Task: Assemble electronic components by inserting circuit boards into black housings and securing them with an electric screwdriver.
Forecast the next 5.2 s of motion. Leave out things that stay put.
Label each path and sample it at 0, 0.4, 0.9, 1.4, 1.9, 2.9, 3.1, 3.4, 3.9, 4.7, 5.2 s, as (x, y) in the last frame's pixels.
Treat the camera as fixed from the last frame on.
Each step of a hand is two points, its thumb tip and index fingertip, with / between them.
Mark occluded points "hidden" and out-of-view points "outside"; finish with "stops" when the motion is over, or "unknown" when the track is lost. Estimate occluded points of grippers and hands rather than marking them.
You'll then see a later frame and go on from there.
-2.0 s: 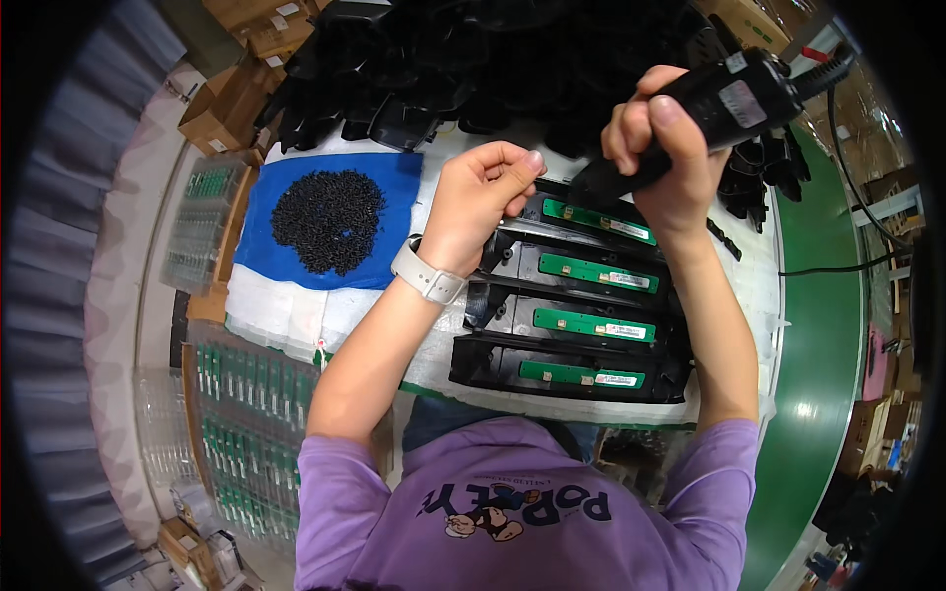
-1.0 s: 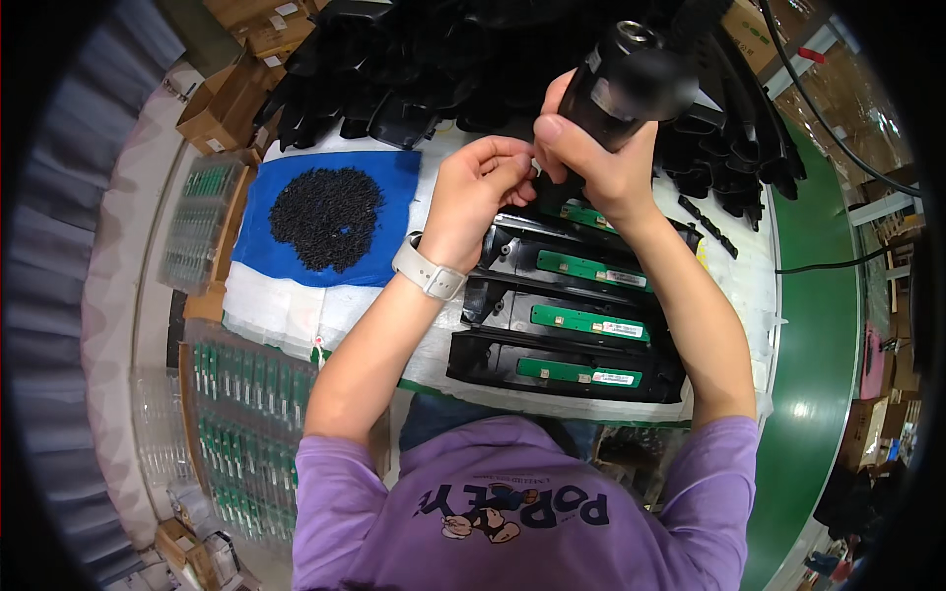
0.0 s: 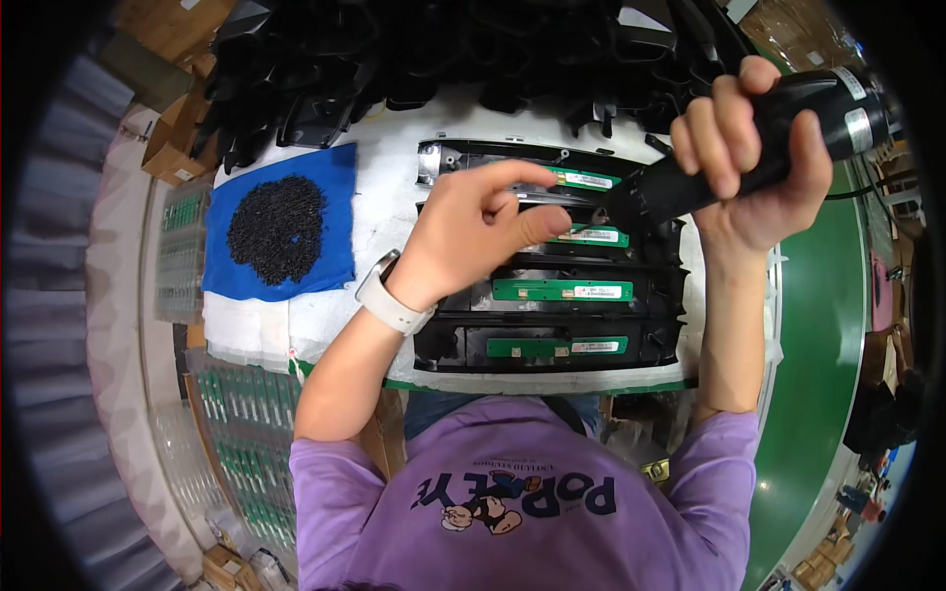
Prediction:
black electric screwdriver: (754, 143) (725, 156) (697, 133) (757, 240) (742, 240) (779, 255) (783, 249) (779, 241) (776, 210) (767, 170) (819, 259)
left hand: (561, 219)/(549, 192) (548, 265)/(533, 249) (548, 256)/(530, 254) (508, 144)/(584, 172) (527, 164)/(597, 195) (573, 242)/(583, 233) (574, 246)/(584, 239) (584, 239)/(597, 237) (524, 207)/(551, 186) (535, 207)/(559, 193) (552, 222)/(586, 225)
right hand: (817, 130)/(748, 75) (686, 175)/(659, 122) (608, 159)/(622, 134) (878, 303)/(843, 188) (865, 295)/(819, 175) (880, 313)/(857, 215) (881, 282)/(851, 193) (868, 266)/(831, 177) unknown

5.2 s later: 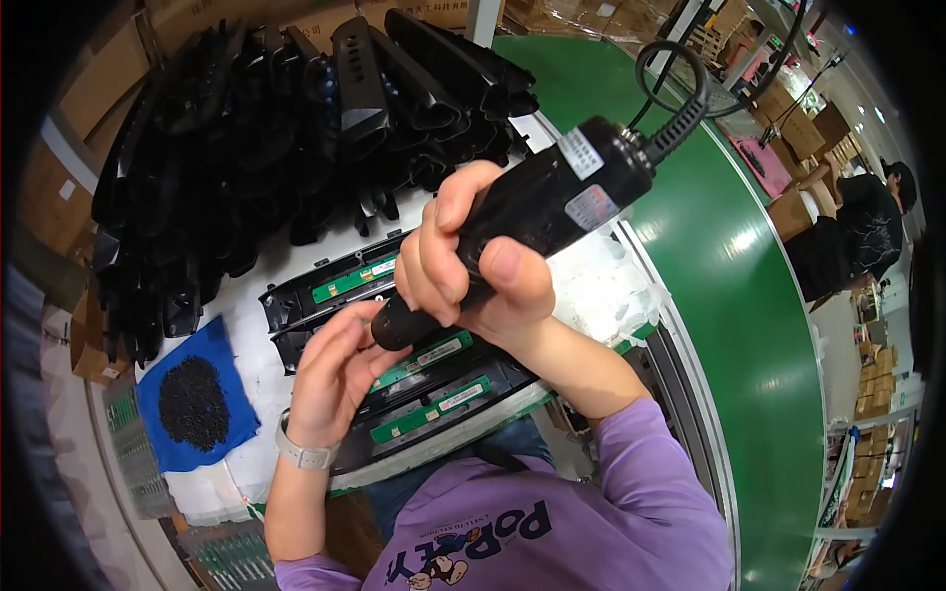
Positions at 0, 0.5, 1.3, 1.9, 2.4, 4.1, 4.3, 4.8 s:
black electric screwdriver: (520, 222) (539, 213) (538, 218) (401, 200) (338, 212) (381, 204) (375, 212) (359, 238)
left hand: (356, 320)/(389, 305) (376, 328)/(390, 329) (389, 358)/(390, 355) (296, 342)/(271, 318) (192, 398)/(185, 408) (311, 313)/(326, 311) (311, 318)/(332, 311) (335, 338)/(342, 322)
right hand: (506, 257)/(445, 212) (585, 203)/(512, 174) (589, 190)/(520, 170) (400, 167)/(352, 169) (293, 243)/(307, 244) (445, 100)/(350, 101) (450, 106)/(341, 106) (439, 152)/(321, 142)

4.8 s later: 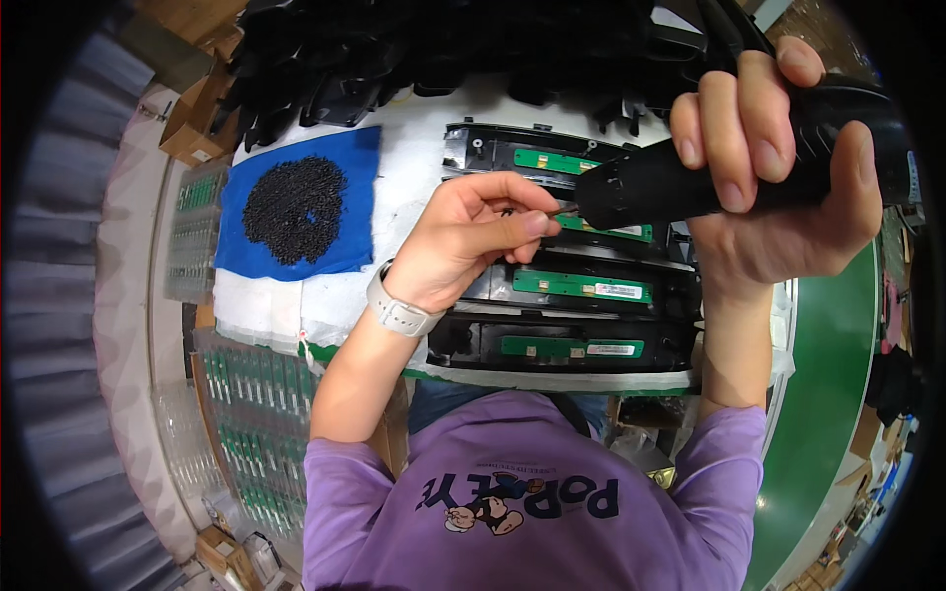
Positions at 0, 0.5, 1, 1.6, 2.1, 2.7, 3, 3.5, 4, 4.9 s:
black electric screwdriver: (746, 160) (721, 116) (609, 83) (574, 88) (696, 131) (732, 200) (750, 231) (761, 254) (758, 263) (747, 263)
left hand: (541, 219)/(552, 206) (497, 172)/(511, 165) (423, 139)/(447, 130) (445, 148)/(474, 157) (489, 164)/(495, 168) (544, 221)/(542, 225) (569, 259)/(558, 231) (551, 328)/(553, 298) (558, 317)/(549, 301) (562, 239)/(576, 251)
right hand: (870, 176)/(798, 55) (816, 64)/(759, 22) (542, 94)/(529, 68) (468, 143)/(493, 115) (790, 95)/(700, 24) (874, 203)/(820, 120) (870, 219)/(816, 140) (723, 281)/(709, 207) (645, 274)/(664, 262) (866, 330)/(839, 218)

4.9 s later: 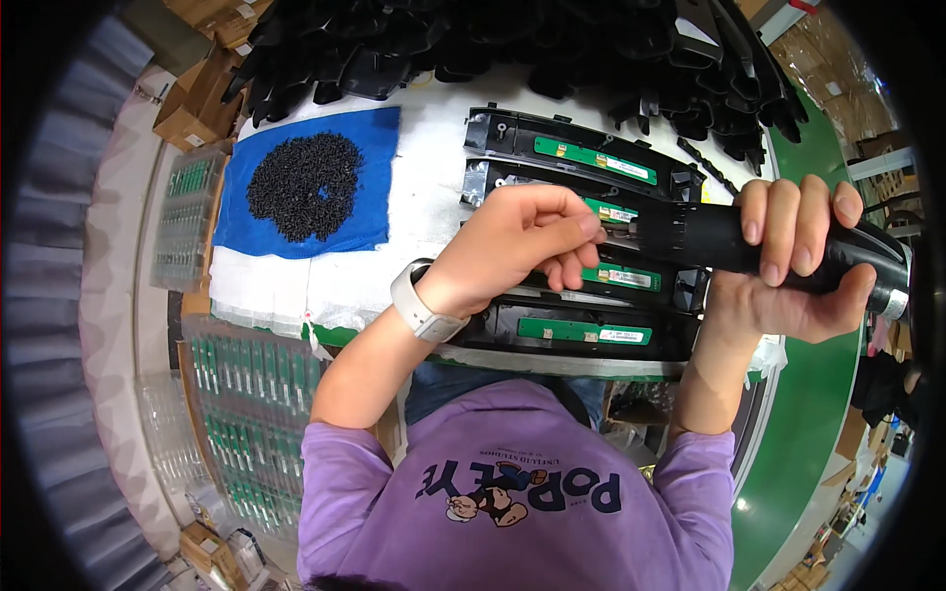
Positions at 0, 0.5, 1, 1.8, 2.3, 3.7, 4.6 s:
black electric screwdriver: (769, 245) (790, 257) (784, 237) (778, 217) (733, 216) (779, 237) (691, 196)
left hand: (593, 222)/(602, 235) (602, 224)/(608, 243) (607, 198)/(620, 210) (625, 238)/(631, 241) (520, 145)/(546, 145) (594, 235)/(582, 238) (333, 166)/(304, 161)
right hand: (868, 303)/(844, 211) (880, 307)/(860, 225) (878, 284)/(866, 229) (872, 244)/(861, 195) (782, 204)/(723, 136) (886, 261)/(870, 192) (634, 198)/(608, 144)

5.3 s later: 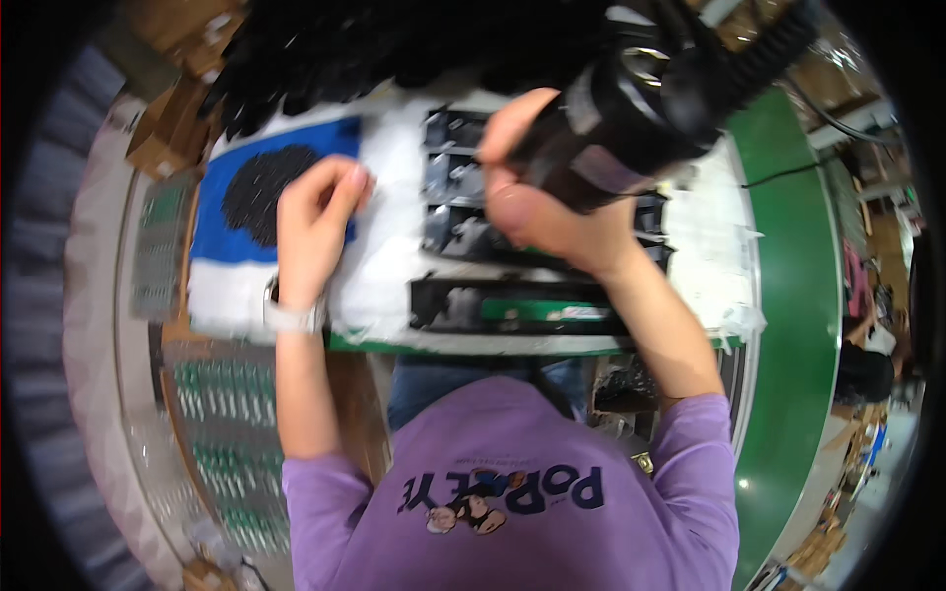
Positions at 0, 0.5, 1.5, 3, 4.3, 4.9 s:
black electric screwdriver: (606, 130) (755, 206) (711, 241) (745, 198) (814, 303) (745, 296)
left hand: (363, 173)/(366, 189) (468, 258)/(471, 252) (501, 281)/(498, 267) (262, 182)/(258, 190) (516, 290)/(510, 280) (532, 320)/(530, 311)
right hand: (485, 198)/(497, 144) (806, 209)/(765, 124) (814, 256)/(773, 166) (708, 195)/(701, 182) (820, 297)/(805, 245) (831, 312)/(800, 230)

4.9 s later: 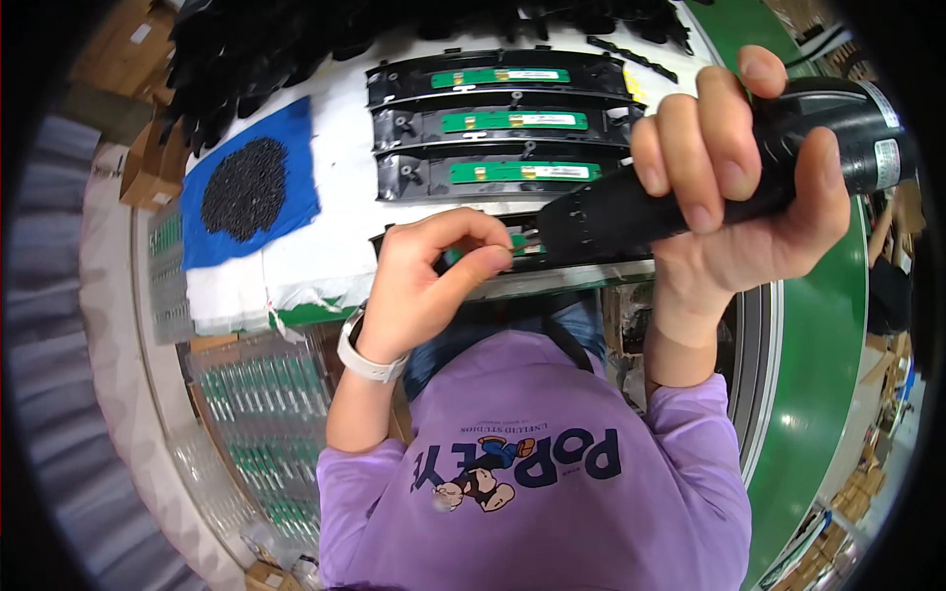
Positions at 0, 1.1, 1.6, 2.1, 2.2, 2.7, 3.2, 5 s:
black electric screwdriver: (724, 170) (667, 186) (679, 200) (690, 221) (681, 220) (617, 180) (559, 128) (483, 108)
left hand: (502, 256)/(499, 248) (505, 293)/(503, 282) (506, 267)/(500, 261) (499, 279)/(500, 262) (494, 282)/(495, 265) (261, 182)/(227, 185) (241, 183)/(234, 187) (393, 248)/(392, 226)
right hand: (853, 186)/(769, 58) (577, 239)/(597, 160) (748, 258)/(672, 134) (837, 242)/(776, 141) (830, 243)/(764, 140) (645, 203)/(559, 101) (466, 209)/(485, 134) (484, 123)/(417, 78)

